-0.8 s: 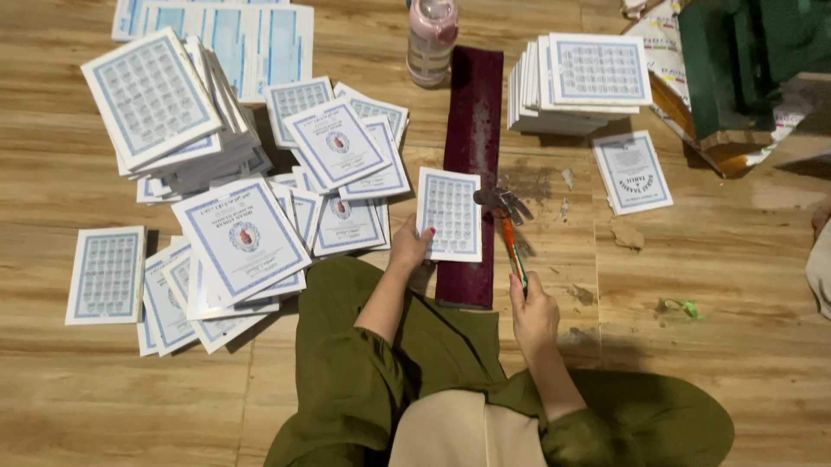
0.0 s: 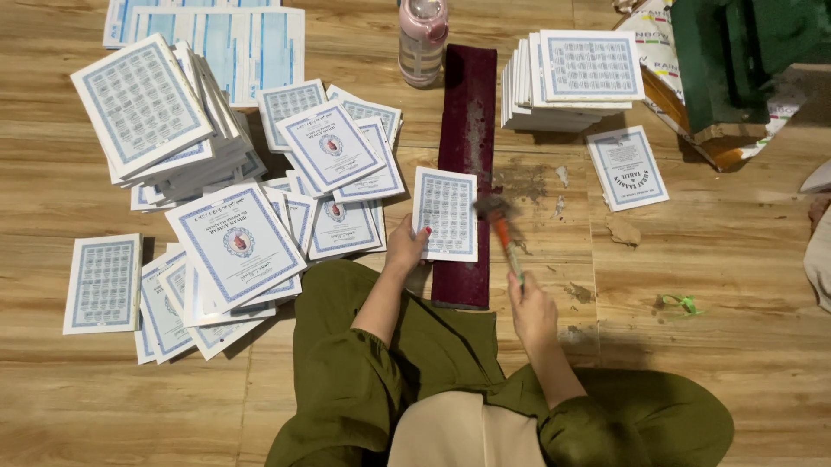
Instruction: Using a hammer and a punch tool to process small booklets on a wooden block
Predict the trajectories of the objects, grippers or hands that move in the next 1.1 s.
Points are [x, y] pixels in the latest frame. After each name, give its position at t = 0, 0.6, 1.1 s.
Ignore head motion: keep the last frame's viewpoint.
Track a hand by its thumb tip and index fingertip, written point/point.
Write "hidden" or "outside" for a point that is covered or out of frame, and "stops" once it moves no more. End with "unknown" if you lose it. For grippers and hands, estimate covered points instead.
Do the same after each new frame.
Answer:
white booklet with blue border: [445, 214] [444, 209] [435, 194]
left hand: [434, 231]/[425, 218] [428, 225]/[415, 212] [422, 212]/[414, 205]

